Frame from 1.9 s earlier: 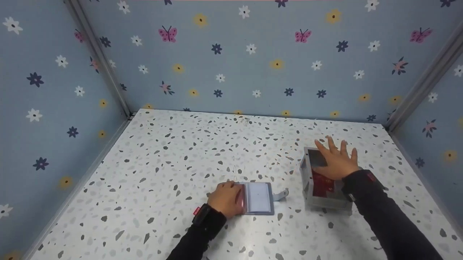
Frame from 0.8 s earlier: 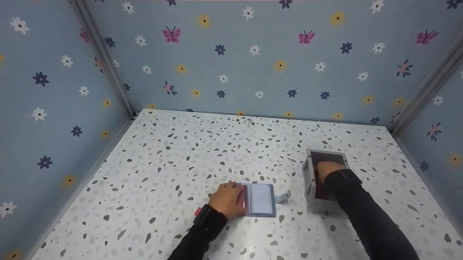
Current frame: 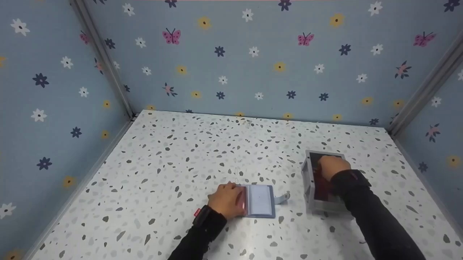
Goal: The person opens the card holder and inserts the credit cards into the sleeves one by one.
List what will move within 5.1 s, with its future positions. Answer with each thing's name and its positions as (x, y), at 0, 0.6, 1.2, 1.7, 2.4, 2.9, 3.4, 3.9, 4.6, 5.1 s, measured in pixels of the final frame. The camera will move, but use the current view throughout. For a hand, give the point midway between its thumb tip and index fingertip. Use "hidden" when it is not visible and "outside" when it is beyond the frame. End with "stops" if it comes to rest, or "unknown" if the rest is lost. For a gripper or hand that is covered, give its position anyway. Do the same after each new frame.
red VIP credit card: (318, 170) (325, 158) (285, 163) (269, 185) (265, 191) (259, 193) (252, 190) (245, 189) (241, 197) (246, 198)
left hand: (239, 197) (239, 197) (238, 198) (238, 197) (244, 183) (248, 183) (241, 178) (234, 177) (230, 184) (234, 187)
right hand: (315, 167) (324, 150) (287, 157) (270, 178) (266, 186) (261, 188) (264, 183) (259, 189) (258, 197) unknown

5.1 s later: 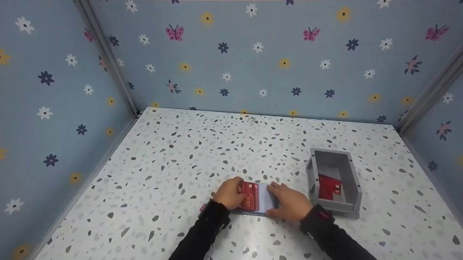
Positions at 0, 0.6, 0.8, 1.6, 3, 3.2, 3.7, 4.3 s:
red VIP credit card: (250, 196) (258, 197) stops
left hand: (238, 184) (247, 188) (249, 192) (243, 187) (241, 194) stops

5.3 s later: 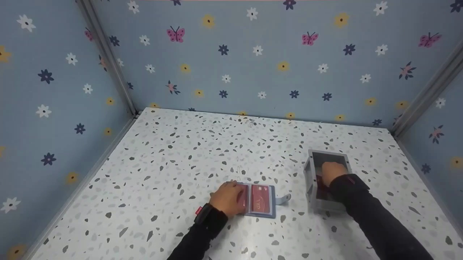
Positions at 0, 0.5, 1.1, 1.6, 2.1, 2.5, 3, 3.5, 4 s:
red VIP credit card: (322, 183) (330, 164) (289, 164) (271, 185) (272, 192) (272, 194) (273, 195) (275, 194) (276, 192)
left hand: (240, 195) (240, 195) (240, 196) (240, 195) (240, 195) (240, 194) (258, 195) (264, 197) (259, 193)
right hand: (319, 173) (328, 156) (291, 156) (271, 176) (273, 183) (272, 186) (273, 186) (275, 184) (277, 183)

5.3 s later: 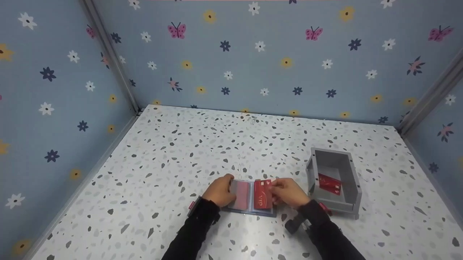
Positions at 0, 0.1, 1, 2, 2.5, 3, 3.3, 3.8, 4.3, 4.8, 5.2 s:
red VIP credit card: (263, 194) (261, 196) (254, 194) (243, 195) stops
left hand: (227, 183) (227, 184) (227, 185) (228, 185) (229, 185) (232, 186) (239, 186) (239, 191) stops
right hand: (263, 186) (261, 187) (255, 187) (246, 187) (247, 186) (246, 187) (243, 187) (249, 173) (285, 155) (316, 161) (314, 170)

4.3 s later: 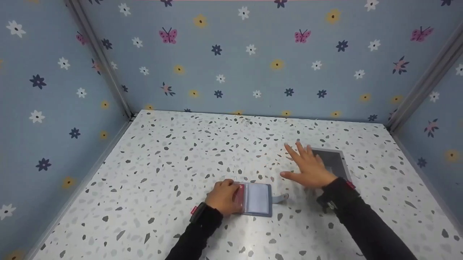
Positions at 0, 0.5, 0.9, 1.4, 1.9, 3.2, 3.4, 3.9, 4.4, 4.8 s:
red VIP credit card: (323, 183) (323, 183) (323, 183) hidden hidden (311, 149) (294, 156) (267, 180) (260, 192) (260, 193)
left hand: (236, 194) (236, 194) (236, 194) (235, 194) (235, 194) (234, 194) (234, 193) (234, 194) (235, 193) (243, 181)
right hand: (279, 155) (309, 160) (307, 169) (308, 173) (311, 179) (310, 137) (294, 146) (266, 171) (260, 183) (262, 185)

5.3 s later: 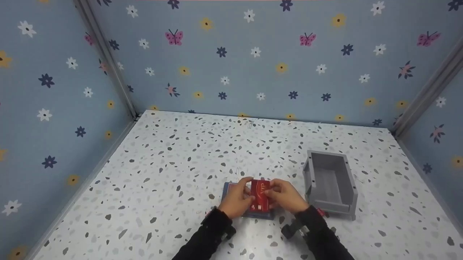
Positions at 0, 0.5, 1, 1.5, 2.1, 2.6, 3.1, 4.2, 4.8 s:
red VIP credit card: (260, 196) (252, 189) (242, 192) (243, 196) (251, 199) (257, 200) stops
left hand: (248, 184) (241, 177) (230, 180) (232, 184) (241, 187) (247, 193) (251, 192) (230, 194) (235, 183)
right hand: (261, 189) (261, 184) (260, 194) (259, 199) stops

